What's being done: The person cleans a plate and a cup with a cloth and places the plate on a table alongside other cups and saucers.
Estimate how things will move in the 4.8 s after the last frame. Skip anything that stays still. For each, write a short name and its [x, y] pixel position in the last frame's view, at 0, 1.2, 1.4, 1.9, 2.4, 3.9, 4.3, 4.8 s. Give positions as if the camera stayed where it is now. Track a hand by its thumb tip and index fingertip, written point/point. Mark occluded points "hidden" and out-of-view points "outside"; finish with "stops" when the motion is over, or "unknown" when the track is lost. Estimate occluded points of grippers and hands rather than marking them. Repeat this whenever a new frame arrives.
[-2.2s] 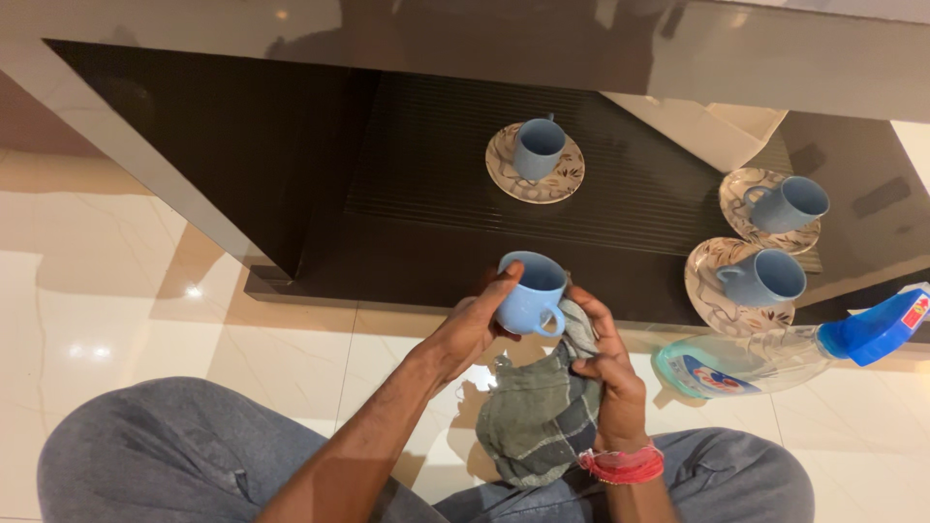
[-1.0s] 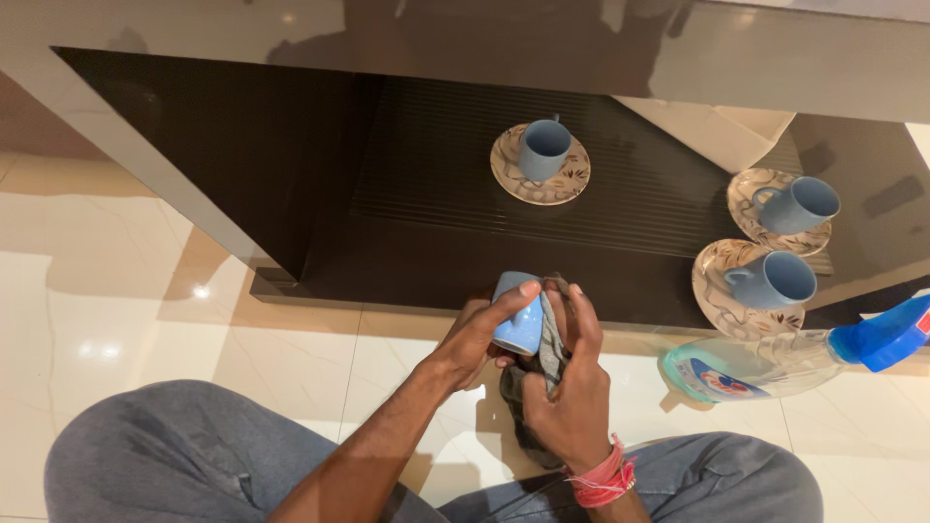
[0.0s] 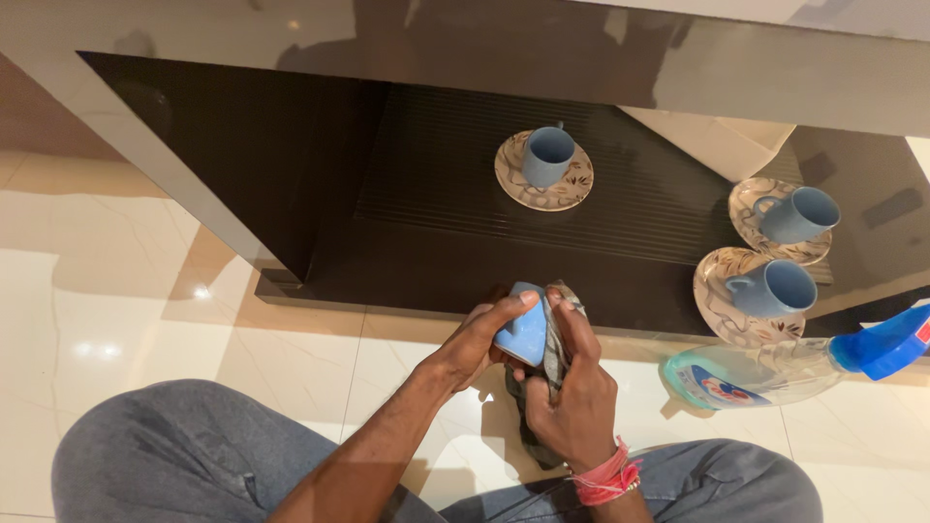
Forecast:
small blue cup: [523, 324] [521, 304] [517, 316] [522, 313] [521, 307] [529, 300] stops
grey-green checked cloth: [543, 378] [511, 381] [537, 390] [525, 394] [515, 382] [513, 375] [531, 375] [541, 377]
left hand: [524, 296]/[545, 320] [479, 267]/[530, 295] [478, 272]/[520, 293] [479, 267]/[521, 293] [483, 262]/[515, 284] [522, 285]/[532, 269] [518, 282]/[537, 288] [523, 278]/[544, 281]
right hand: [545, 372]/[576, 303] [520, 399]/[522, 330] [545, 379]/[565, 309] [538, 388]/[557, 313] [532, 399]/[531, 322] [524, 399]/[520, 327] [539, 382]/[554, 311] [556, 363]/[590, 289]

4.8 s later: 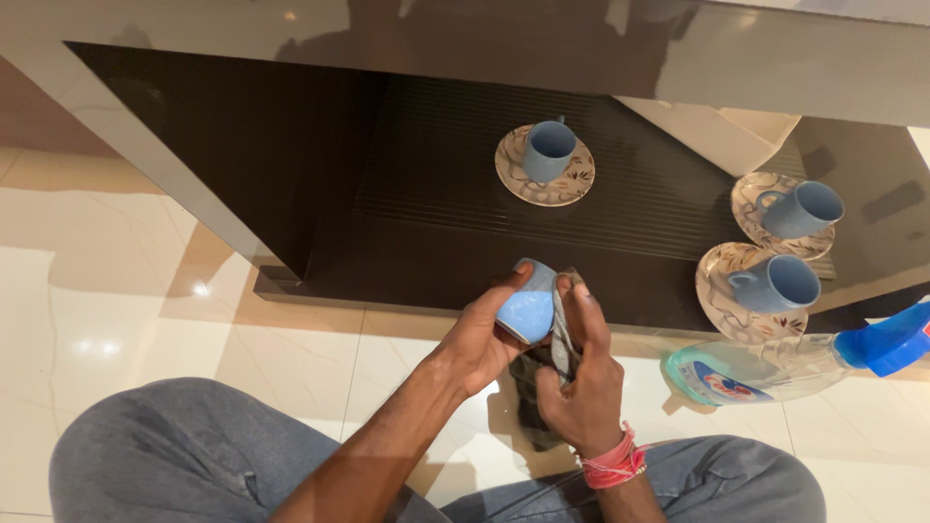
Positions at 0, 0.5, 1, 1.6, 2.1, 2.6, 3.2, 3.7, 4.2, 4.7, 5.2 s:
small blue cup: [529, 302] [535, 294] [548, 284] [532, 291] [532, 300] [529, 294] [526, 293] [527, 296] [529, 297] [529, 294] [524, 283]
grey-green checked cloth: [539, 373] [525, 382] [547, 354] [538, 365] [545, 368] [514, 348] [509, 355] [525, 372] [536, 376] [521, 372] [516, 371]
left hand: [520, 274]/[542, 278] [517, 267]/[543, 281] [527, 255]/[547, 266] [518, 269]/[538, 279] [513, 267]/[536, 271] [513, 268]/[546, 290] [505, 264]/[538, 288] [517, 277]/[533, 277] [516, 266]/[527, 280] [507, 263]/[527, 283] [502, 264]/[520, 279]
right hand: [554, 360]/[588, 285] [541, 374]/[565, 300] [555, 362]/[564, 286] [546, 363]/[555, 289] [562, 352]/[587, 280] [520, 391]/[500, 325] [514, 392]/[495, 322] [538, 372]/[552, 295] [555, 356]/[583, 281] [531, 371]/[543, 299] [525, 382]/[526, 305]

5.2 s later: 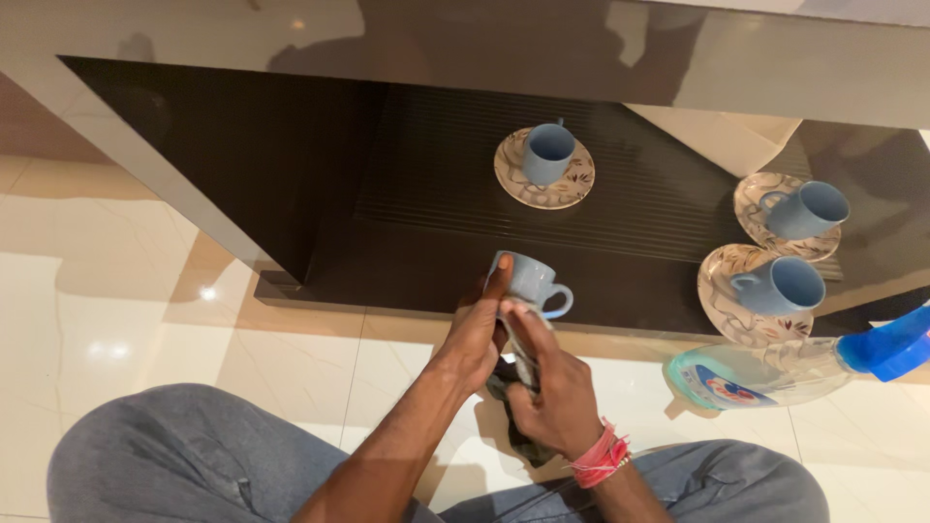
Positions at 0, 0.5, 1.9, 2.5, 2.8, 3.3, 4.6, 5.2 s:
small blue cup: [523, 283] [526, 300] [524, 296] [517, 295] [518, 297] [510, 296] [504, 301] [513, 311]
grey-green checked cloth: [514, 372] [525, 381] [531, 370] [526, 376] [529, 361] [526, 369] [531, 374] [533, 377]
left hand: [500, 265]/[519, 280] [536, 285]/[527, 271] [519, 270]/[530, 271] [516, 276]/[518, 266] [528, 282]/[511, 268] [521, 277]/[509, 269] [485, 259]/[521, 290] [511, 269]/[532, 308]
right hand: [525, 383]/[524, 306] [542, 358]/[581, 287] [541, 358]/[565, 288] [544, 354]/[576, 283] [528, 367]/[552, 292] [528, 361]/[549, 287] [544, 375]/[545, 300] [546, 379]/[547, 303]

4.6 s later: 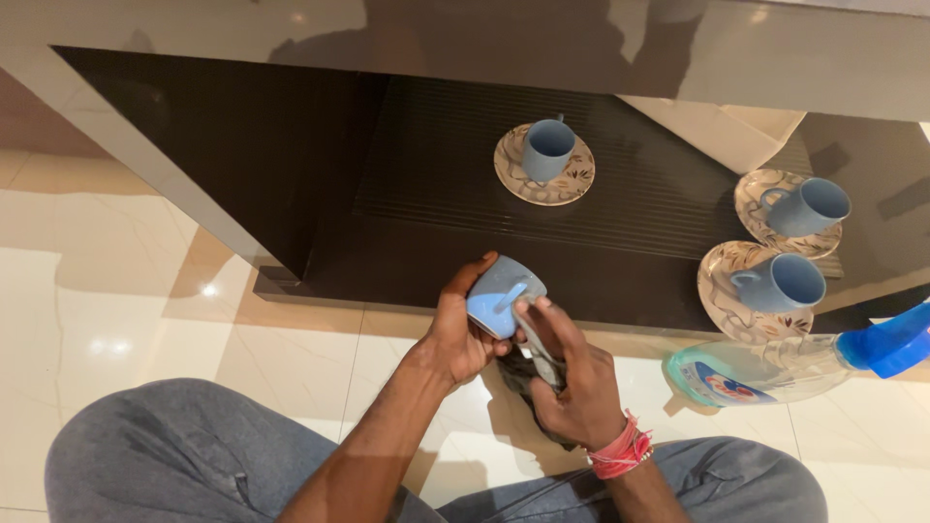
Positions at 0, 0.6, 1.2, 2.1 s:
grey-green checked cloth: [530, 370] [533, 373] [508, 418] [509, 413]
left hand: [486, 254]/[521, 286] [511, 264]/[532, 304] [501, 255]/[530, 284] [491, 252]/[524, 288]
right hand: [543, 371]/[545, 296] [545, 375]/[547, 299] [550, 378]/[580, 285] [538, 384]/[560, 282]

